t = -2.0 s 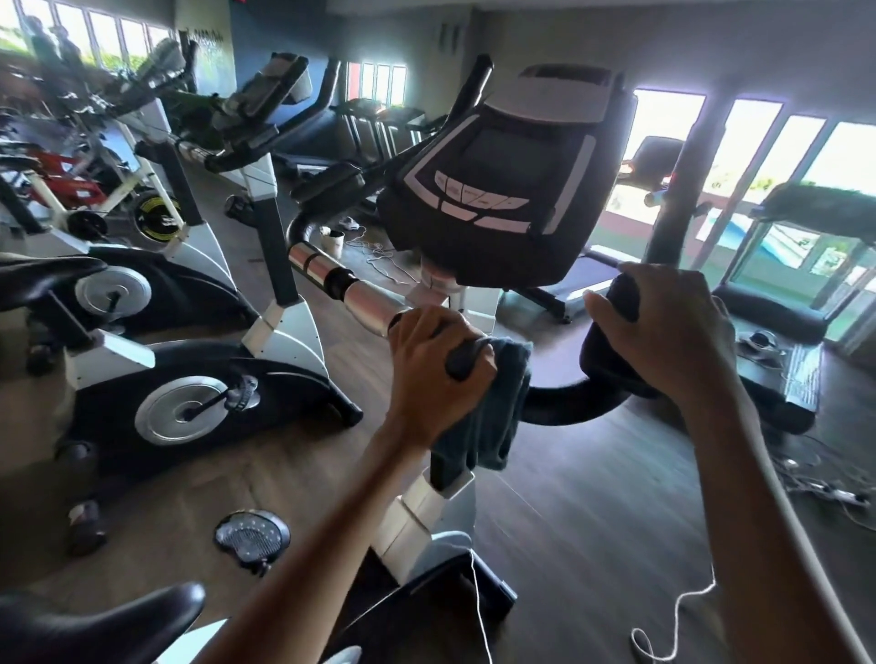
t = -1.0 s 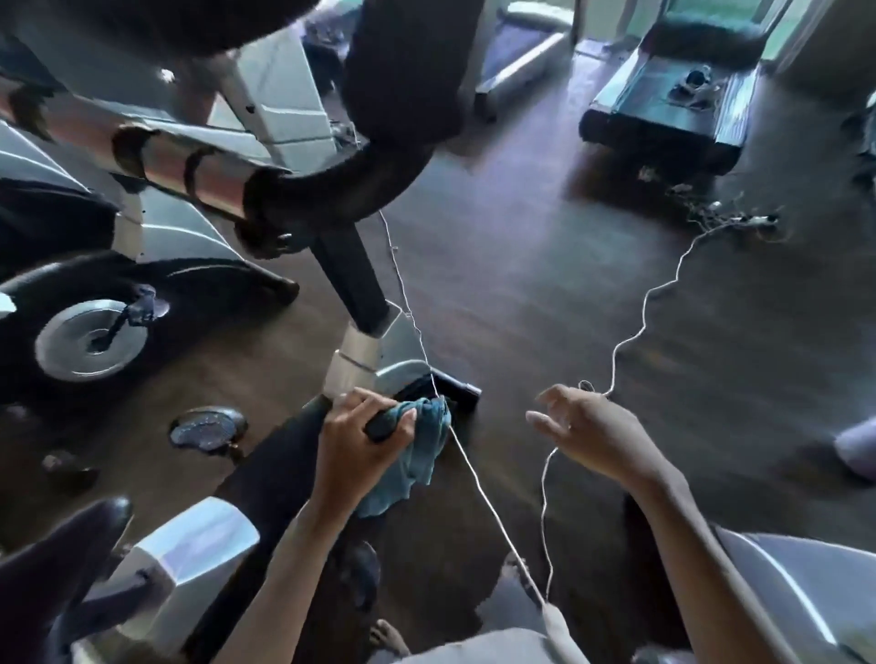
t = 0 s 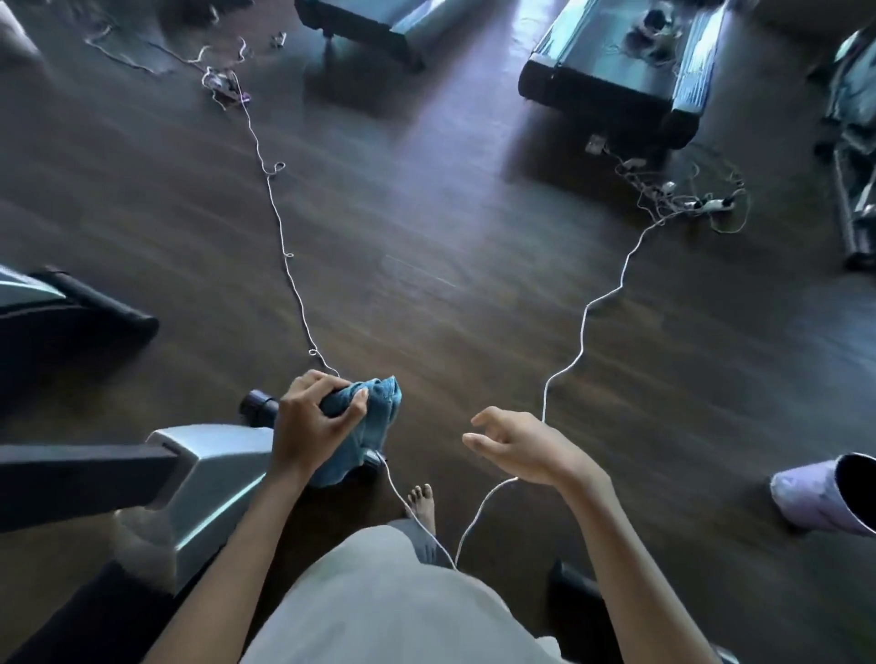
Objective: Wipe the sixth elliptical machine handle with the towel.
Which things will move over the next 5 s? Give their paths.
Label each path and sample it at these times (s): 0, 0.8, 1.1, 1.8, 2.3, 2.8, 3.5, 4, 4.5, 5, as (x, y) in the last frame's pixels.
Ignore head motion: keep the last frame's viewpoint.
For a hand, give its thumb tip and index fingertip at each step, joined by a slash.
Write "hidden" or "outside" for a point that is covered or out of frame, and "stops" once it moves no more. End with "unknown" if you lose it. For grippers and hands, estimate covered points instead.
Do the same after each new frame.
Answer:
blue towel: (361, 426) (291, 196) (223, 185) outside outside outside outside hidden hidden hidden
left hand: (359, 391)/(352, 396) (272, 176)/(268, 195) (195, 166)/(197, 188) outside outside outside outside unknown
right hand: (464, 435)/(473, 426) (343, 142)/(344, 150) (257, 124)/(254, 132) outside outside outside unknown

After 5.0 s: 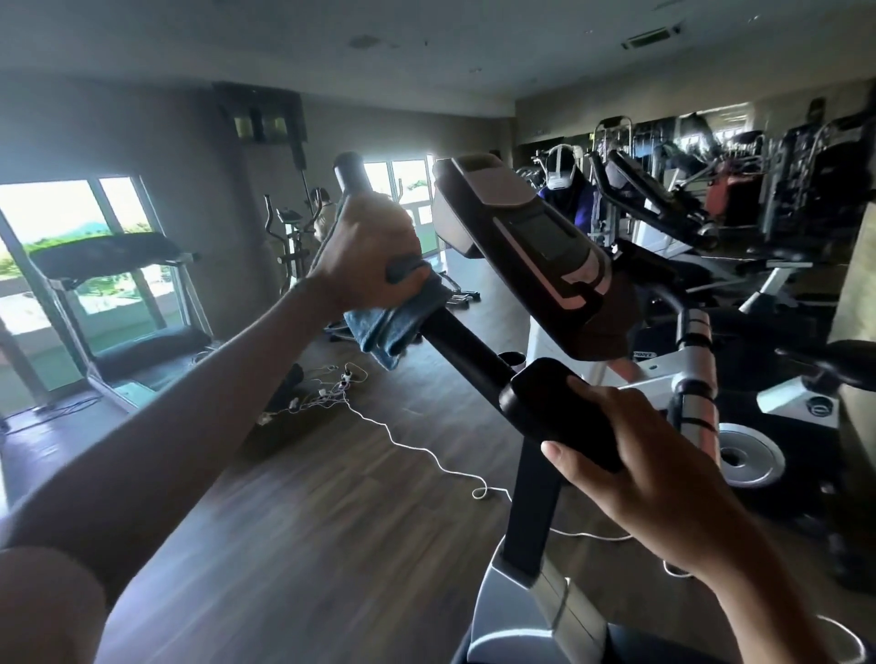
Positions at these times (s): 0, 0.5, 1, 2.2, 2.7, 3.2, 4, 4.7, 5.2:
blue towel: (398, 312) (455, 364) (460, 380) (463, 368) (527, 348) (625, 485) (644, 463) (598, 423) (632, 444)
left hand: (426, 248)/(414, 260) (459, 326)/(454, 308) (482, 331)/(473, 315) (483, 331)/(470, 310) (544, 303)/(513, 272) (663, 441)/(601, 357) (674, 405)/(619, 387) (638, 412)/(585, 347) (696, 433)/(623, 364)
right hand: (557, 451)/(560, 389) (559, 450)/(563, 384) (558, 451)/(564, 383) (559, 457)/(564, 383) (692, 435)/(647, 444) (675, 427)/(669, 453) (671, 429)/(678, 455) (682, 432)/(667, 451) (682, 433)/(670, 452)

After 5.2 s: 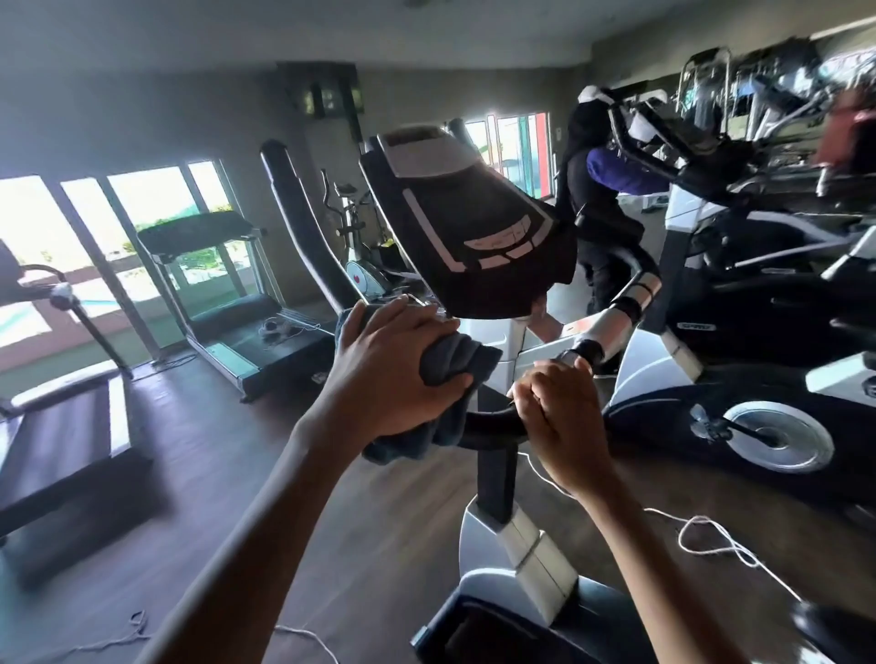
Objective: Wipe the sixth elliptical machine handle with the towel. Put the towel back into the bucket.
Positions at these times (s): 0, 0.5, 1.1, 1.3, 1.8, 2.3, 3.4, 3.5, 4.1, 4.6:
blue towel: (438, 383) (445, 384) (540, 409) (547, 403) (561, 405) (561, 410) outside outside (139, 605) (21, 576)
left hand: (473, 374)/(460, 319) (455, 376)/(453, 339) (554, 417)/(547, 373) (566, 403)/(540, 373) (577, 397)/(549, 381) (571, 378)/(541, 380) outside outside (127, 587)/(126, 594) outside
right hand: (523, 382)/(526, 401) (557, 359)/(536, 366) (583, 336)/(554, 353) (584, 335)/(555, 351) (590, 337)/(556, 355) (593, 332)/(562, 347) outside outside/(353, 653) (225, 530)/(238, 525) (80, 512)/(94, 509)

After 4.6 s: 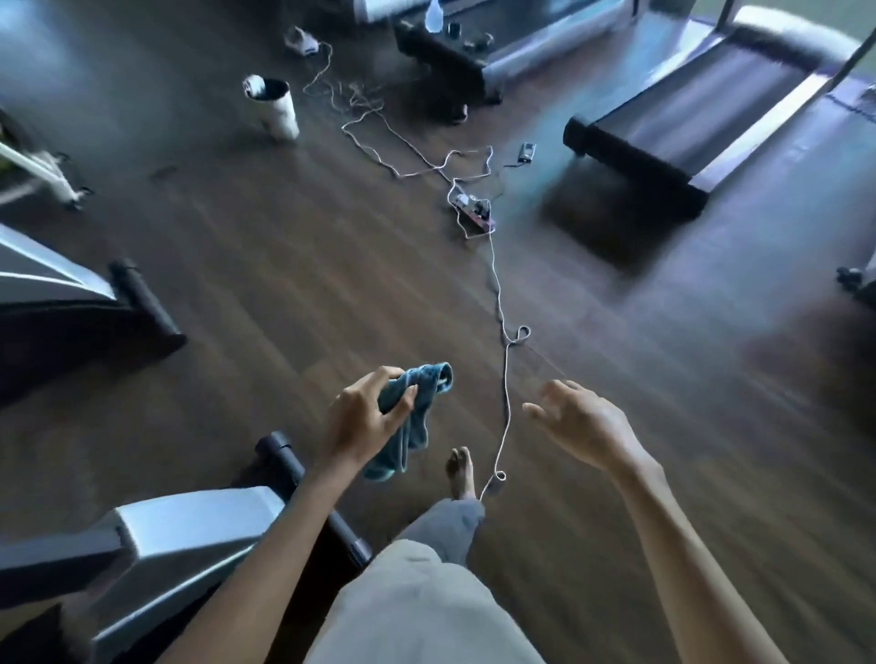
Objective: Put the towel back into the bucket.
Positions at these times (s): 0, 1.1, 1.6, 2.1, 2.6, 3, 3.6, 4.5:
blue towel: (409, 416) (314, 51) outside outside outside outside outside outside
left hand: (411, 385)/(404, 381) (304, 30)/(301, 44) outside outside outside outside outside outside
right hand: (526, 404)/(542, 407) (357, 35)/(366, 43) outside outside outside outside outside outside

